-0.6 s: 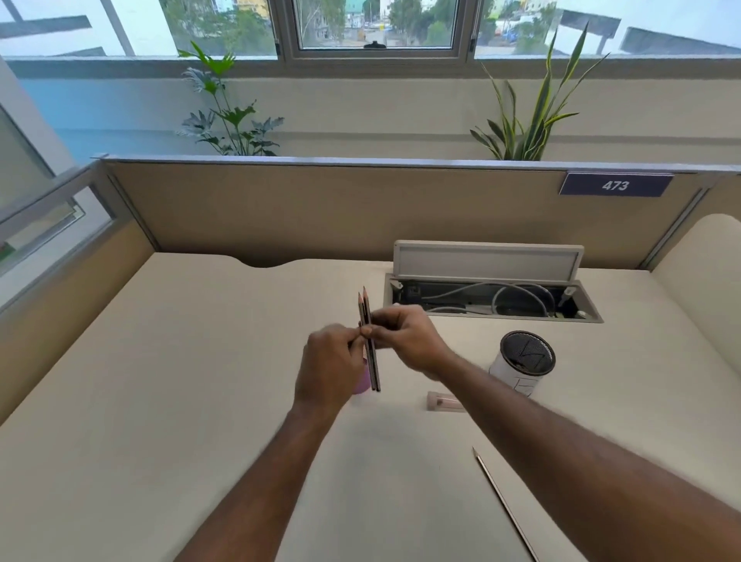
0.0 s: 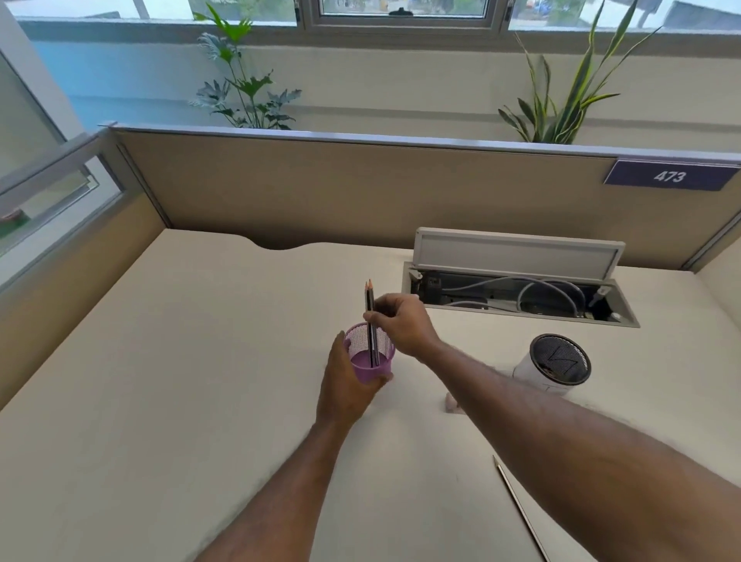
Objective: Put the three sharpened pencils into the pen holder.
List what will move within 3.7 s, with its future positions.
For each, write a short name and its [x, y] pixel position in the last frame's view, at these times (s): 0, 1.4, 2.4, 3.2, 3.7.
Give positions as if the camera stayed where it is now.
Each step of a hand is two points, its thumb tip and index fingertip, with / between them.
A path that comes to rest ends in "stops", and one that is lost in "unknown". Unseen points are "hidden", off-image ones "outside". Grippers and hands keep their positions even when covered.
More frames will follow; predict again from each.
single black pencil: [520, 510] [525, 519] [448, 410] [377, 334] [367, 335]
left hand: [398, 376]/[352, 333] [383, 434]/[364, 405] [388, 423]/[343, 378] [401, 369]/[353, 341] [397, 368]/[352, 341]
right hand: [367, 313]/[369, 312] [497, 469]/[519, 474] [440, 385]/[443, 383] [370, 324]/[374, 322] [364, 325]/[371, 323]

